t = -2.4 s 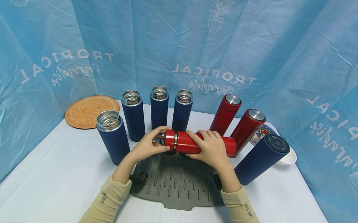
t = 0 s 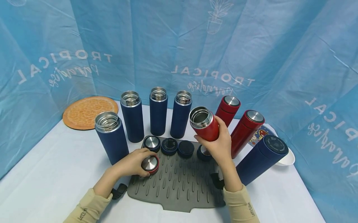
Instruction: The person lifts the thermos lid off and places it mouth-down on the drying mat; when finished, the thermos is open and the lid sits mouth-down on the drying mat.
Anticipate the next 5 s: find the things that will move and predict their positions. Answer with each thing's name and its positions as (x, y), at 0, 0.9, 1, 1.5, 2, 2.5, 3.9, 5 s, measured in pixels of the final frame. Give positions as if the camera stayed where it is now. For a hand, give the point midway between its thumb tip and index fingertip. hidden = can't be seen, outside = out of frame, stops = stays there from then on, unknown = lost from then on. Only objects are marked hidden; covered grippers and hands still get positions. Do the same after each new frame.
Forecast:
glossy red thermos body: (207, 127) (201, 119) stops
matte red thermos body: (225, 115) (225, 115) (225, 115) (225, 115) (225, 115) (223, 120) (224, 120) (211, 141)
matte red lid with steel top: (230, 103) (230, 103) (230, 103) (230, 103) (230, 103) (231, 103) (228, 103) (177, 133)
left hand: (150, 164) (150, 165) (150, 165) (150, 165) (150, 164) (150, 165) (152, 163) (168, 135)
right hand: (200, 125) (198, 112) (197, 112) (198, 111) (206, 112) (218, 116) (219, 115) (189, 136)

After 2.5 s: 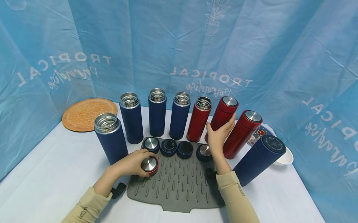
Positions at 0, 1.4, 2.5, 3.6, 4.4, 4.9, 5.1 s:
matte red thermos body: (221, 120) (222, 120) (209, 141) (203, 144) (201, 144) (205, 143) (205, 143)
matte red lid with steel top: (229, 103) (226, 103) (176, 133) (168, 143) (166, 145) (170, 142) (170, 142)
left hand: (149, 166) (152, 164) (167, 136) (167, 141) (163, 139) (167, 143) (166, 141)
right hand: (217, 117) (217, 115) (188, 136) (182, 144) (181, 144) (185, 142) (185, 142)

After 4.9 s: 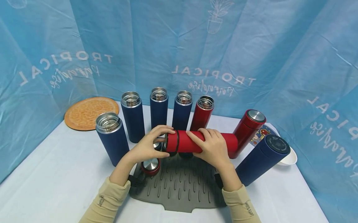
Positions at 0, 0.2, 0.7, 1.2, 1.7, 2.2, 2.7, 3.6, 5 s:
matte red thermos body: (208, 142) (207, 143) (206, 143) (207, 142) (206, 143) (207, 142) (206, 140) (213, 129) (226, 129)
matte red lid with steel top: (172, 141) (171, 142) (169, 143) (172, 142) (169, 143) (170, 142) (165, 138) (174, 159) (176, 169)
left hand: (169, 142) (168, 141) (167, 134) (170, 140) (168, 133) (169, 142) (164, 136) (174, 159) (176, 170)
right hand: (187, 141) (187, 142) (185, 142) (187, 142) (186, 143) (187, 141) (189, 138) (210, 125) (220, 124)

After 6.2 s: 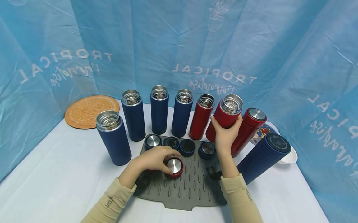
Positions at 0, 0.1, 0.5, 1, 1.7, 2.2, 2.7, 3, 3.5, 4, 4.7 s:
glossy red thermos body: (245, 134) (245, 134) (245, 134) (245, 134) (245, 134) (245, 134) (245, 134) (245, 134) (241, 133) (237, 127) (214, 126)
glossy red lid with steel top: (256, 116) (256, 116) (256, 116) (256, 116) (256, 116) (256, 116) (256, 116) (256, 116) (256, 117) (249, 112) (208, 115)
left hand: (173, 163) (173, 162) (172, 160) (172, 161) (172, 161) (172, 161) (172, 161) (172, 161) (171, 161) (171, 159) (172, 149)
right hand: (219, 113) (218, 113) (219, 112) (218, 111) (220, 112) (225, 111) (241, 114) (249, 119) (244, 124) (239, 120) (211, 122)

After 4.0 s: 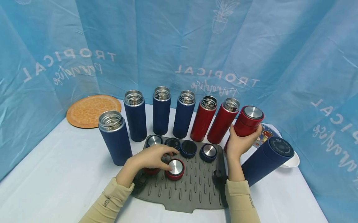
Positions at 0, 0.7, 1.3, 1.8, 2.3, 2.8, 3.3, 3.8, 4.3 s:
glossy red thermos body: (243, 131) (219, 130) (215, 142) (211, 145) stops
glossy red lid with steel top: (252, 115) (211, 117) (180, 139) (176, 144) stops
left hand: (172, 160) (174, 150) (174, 140) (173, 144) (173, 144) (174, 140) (172, 143) (171, 142) (170, 136)
right hand: (241, 123) (213, 124) (189, 139) (184, 144) (184, 144) (186, 142) (185, 143) stops

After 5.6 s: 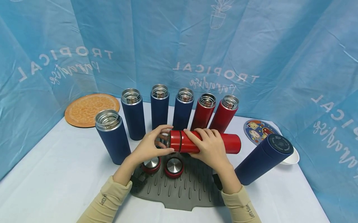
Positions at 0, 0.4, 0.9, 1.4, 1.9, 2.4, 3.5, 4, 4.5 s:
glossy red thermos body: (211, 143) (209, 143) (211, 142) (211, 142) (211, 143) (212, 142) (212, 142) (213, 134) (239, 127)

